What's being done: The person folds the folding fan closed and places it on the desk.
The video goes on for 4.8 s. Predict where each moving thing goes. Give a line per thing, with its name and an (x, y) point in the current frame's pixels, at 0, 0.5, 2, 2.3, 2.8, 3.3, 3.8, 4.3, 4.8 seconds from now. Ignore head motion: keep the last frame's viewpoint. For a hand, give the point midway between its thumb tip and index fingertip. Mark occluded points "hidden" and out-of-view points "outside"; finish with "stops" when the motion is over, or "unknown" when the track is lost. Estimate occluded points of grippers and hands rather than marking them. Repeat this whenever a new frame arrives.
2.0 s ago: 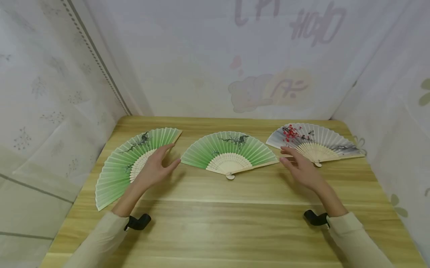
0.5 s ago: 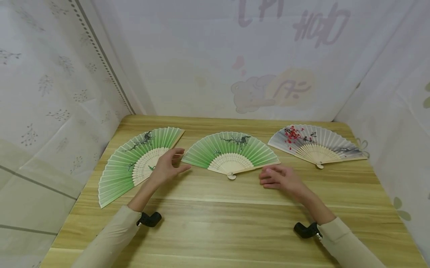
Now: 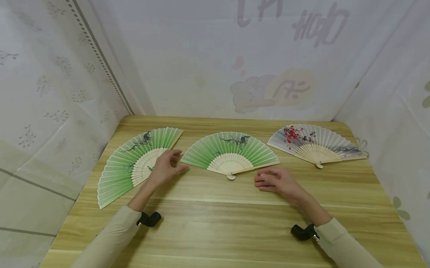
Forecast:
right hand: (255, 175) (252, 178) (246, 176) (246, 175) (245, 175) (245, 174) (243, 173) (240, 172) (240, 170)

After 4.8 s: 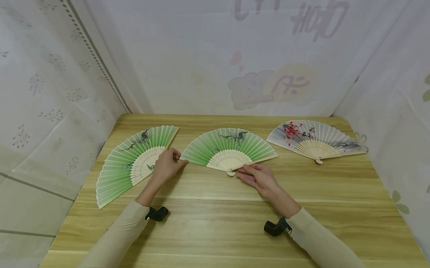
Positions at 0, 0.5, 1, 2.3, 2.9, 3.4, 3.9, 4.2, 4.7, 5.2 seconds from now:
green folding fan: (229, 149) (229, 148) (229, 149) (230, 139) (233, 134) (234, 129) (234, 129) (234, 130) stops
left hand: (178, 160) (178, 160) (177, 160) (176, 150) (178, 145) (178, 140) (179, 137) (178, 138) (180, 139) (183, 136)
right hand: (239, 167) (240, 165) (240, 164) (244, 160) (247, 157) (248, 151) stops

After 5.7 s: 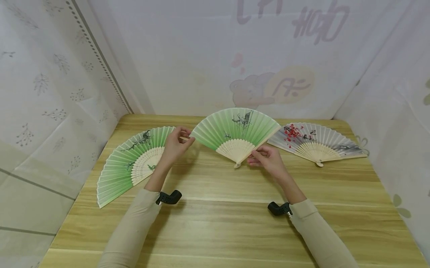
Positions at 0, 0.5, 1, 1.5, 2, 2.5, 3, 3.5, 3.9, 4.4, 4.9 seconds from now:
left hand: (187, 136) (187, 135) (188, 134) (189, 133) (192, 131) (194, 126) (197, 124) (200, 123) (202, 121) (206, 120) (211, 119)
right hand: (247, 154) (247, 153) (245, 154) (244, 154) (243, 153) (242, 152) (241, 151) (240, 152) (238, 152) stops

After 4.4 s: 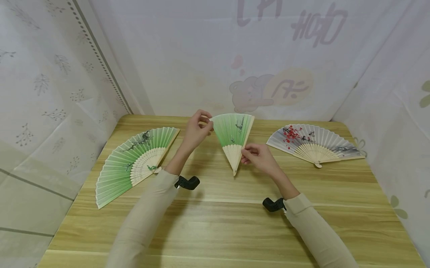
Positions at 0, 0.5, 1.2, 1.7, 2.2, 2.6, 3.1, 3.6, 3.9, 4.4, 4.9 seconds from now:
green folding fan: (232, 141) (233, 142) (232, 144) (231, 144) (230, 144) (230, 144) (230, 145) (230, 147) stops
left hand: (206, 120) (211, 120) (212, 120) (213, 120) (215, 119) (216, 118) (216, 121) (217, 121) (218, 122) stops
right hand: (236, 153) (235, 153) (232, 155) (231, 155) (229, 155) stops

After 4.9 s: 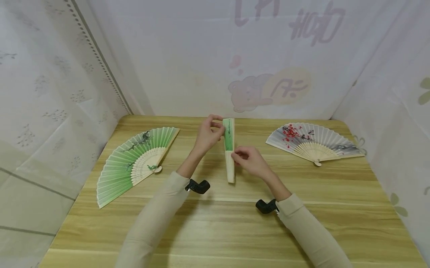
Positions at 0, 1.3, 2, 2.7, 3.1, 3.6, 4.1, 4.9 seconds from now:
left hand: (218, 124) (224, 147) (225, 153) (224, 156) stops

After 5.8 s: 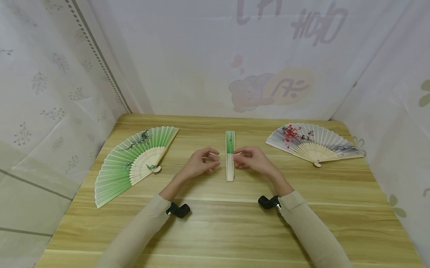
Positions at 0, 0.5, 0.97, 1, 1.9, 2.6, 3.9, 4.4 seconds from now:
left hand: (214, 160) (196, 156) (183, 156) (182, 156) (149, 159) (125, 166) (94, 198) (89, 204)
right hand: (229, 156) (222, 154) (213, 151) (212, 150) (198, 149) (185, 153) (178, 156) (178, 156)

